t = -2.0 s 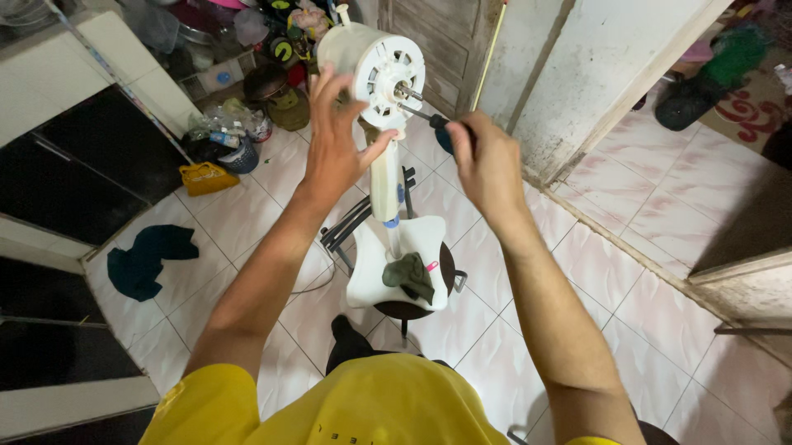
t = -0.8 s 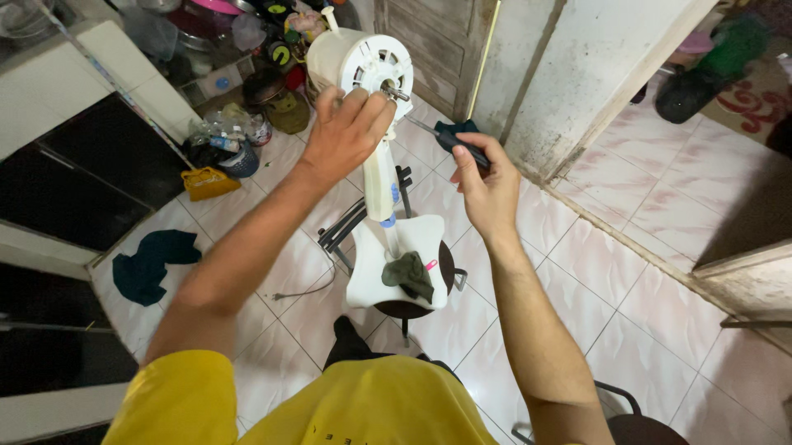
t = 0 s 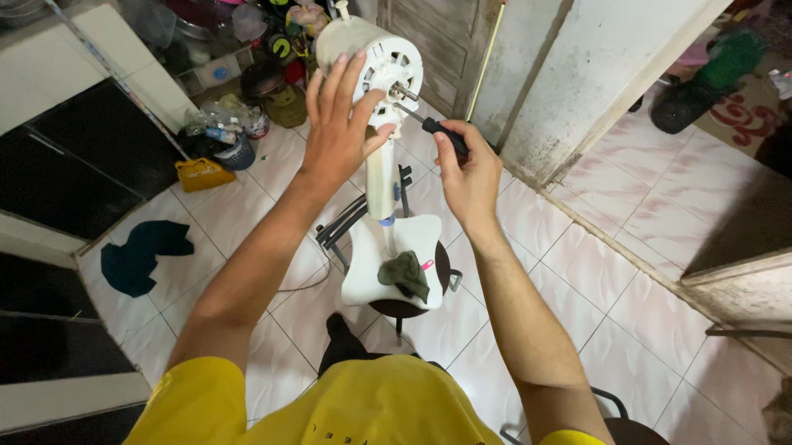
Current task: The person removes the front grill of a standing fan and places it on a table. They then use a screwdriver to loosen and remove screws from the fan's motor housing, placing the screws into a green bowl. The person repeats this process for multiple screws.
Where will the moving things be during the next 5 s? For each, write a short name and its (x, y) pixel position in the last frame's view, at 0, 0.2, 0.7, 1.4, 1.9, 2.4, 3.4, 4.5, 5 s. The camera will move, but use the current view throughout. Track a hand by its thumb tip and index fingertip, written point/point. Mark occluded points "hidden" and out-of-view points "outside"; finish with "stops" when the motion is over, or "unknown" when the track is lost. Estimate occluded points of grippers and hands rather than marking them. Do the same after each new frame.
black-handled screwdriver: (431, 125) (435, 127) (429, 128) (424, 118) (424, 125) (441, 145) (460, 158) (486, 169) (601, 212)
small metal screw: hidden hidden hidden hidden hidden hidden hidden (387, 147) (439, 132)
left hand: (392, 128)/(381, 92) (392, 130)/(381, 97) (392, 128)/(388, 110) (384, 123)/(383, 102) (386, 112)/(376, 106) (394, 109)/(396, 90) (393, 111)/(385, 104) (379, 155)/(380, 147) (421, 144)/(428, 138)
right hand: (437, 136)/(443, 127) (442, 136)/(447, 127) (437, 141)/(442, 128) (434, 133)/(432, 120) (432, 139)/(440, 125) (452, 154)/(456, 150) (472, 166)/(469, 164) (501, 180)/(493, 180) (614, 237)/(584, 226)

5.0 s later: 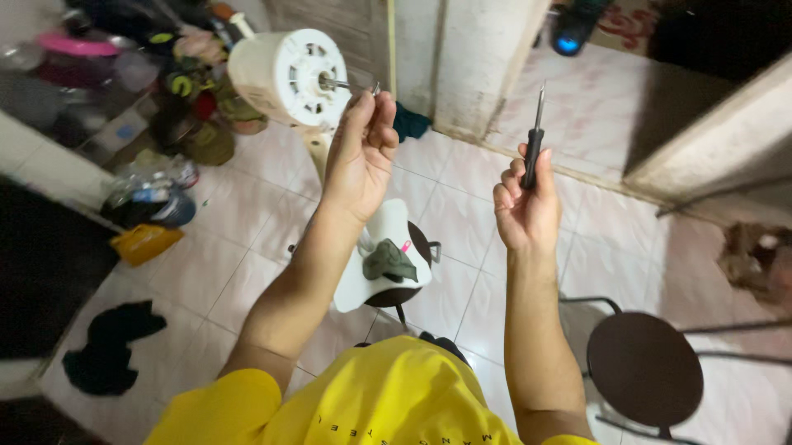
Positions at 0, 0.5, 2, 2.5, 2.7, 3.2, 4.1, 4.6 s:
black-handled screwdriver: (536, 136) (641, 235) outside outside outside outside (525, 162) (351, 130)
small metal screw: (376, 89) (494, 138) hidden hidden hidden hidden hidden hidden
left hand: (362, 104)/(367, 97) (482, 143)/(489, 143) outside outside outside (782, 164)/(785, 164) (390, 175)/(391, 179) (235, 140)/(208, 123)
right hand: (551, 156)/(525, 153) (651, 255)/(617, 253) outside outside outside outside (526, 172)/(518, 171) (355, 141)/(352, 150)

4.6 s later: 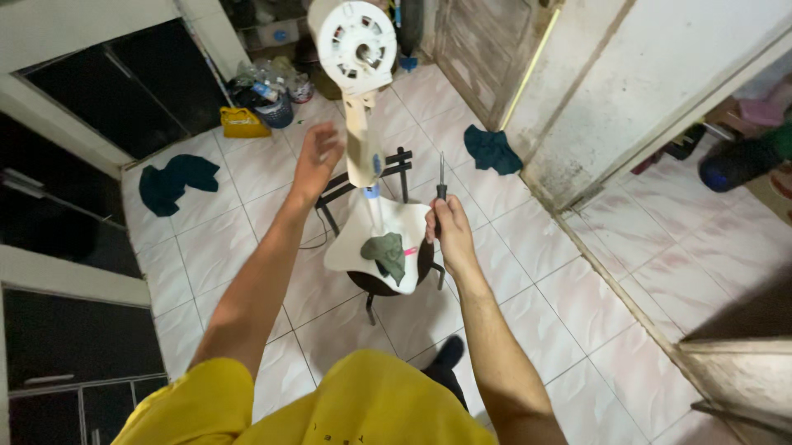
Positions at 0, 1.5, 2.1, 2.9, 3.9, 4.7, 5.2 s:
black-handled screwdriver: (442, 189) (434, 157) (417, 144) (400, 138) (408, 144) (401, 129) (392, 125)
white standing fan: (360, 127) (373, 111) (388, 149) (374, 144) stops
left hand: (343, 148)/(330, 125) (391, 118)/(375, 99) (410, 152)/(414, 136) (403, 143)/(391, 125) (374, 111)/(355, 87) (373, 113)/(370, 92) (382, 123)/(380, 103)
right hand: (440, 200)/(433, 206) (436, 169)/(427, 169) (415, 154)/(420, 155) (395, 156)/(408, 145) (408, 152)/(411, 151) (404, 149)/(403, 129) (389, 149)/(391, 130)

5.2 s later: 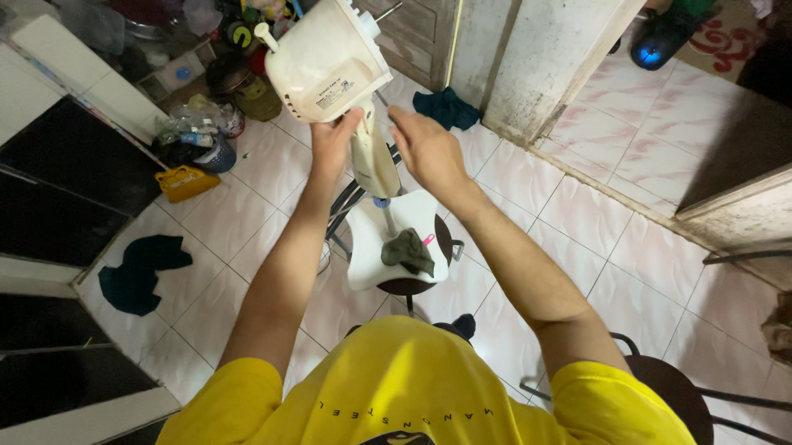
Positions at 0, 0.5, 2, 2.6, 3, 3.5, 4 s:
black-handled screwdriver: (389, 108) (397, 113) (403, 104) (400, 112) (405, 105) (395, 94) (393, 94)
white standing fan: (369, 140) (362, 141) (363, 133) (358, 137) (370, 132) (367, 118) (359, 113)
left hand: (359, 110)/(348, 89) (356, 113)/(353, 90) (368, 117)/(353, 89) (342, 103)/(313, 76) (344, 93)/(304, 79) (334, 104)/(293, 90) (340, 115)/(355, 122)
right hand: (393, 136)/(389, 114) (401, 113)/(402, 131) (410, 103)/(416, 106) (410, 110)/(406, 133) (408, 114)/(417, 103) (399, 115)/(403, 101) (407, 114)/(400, 99)

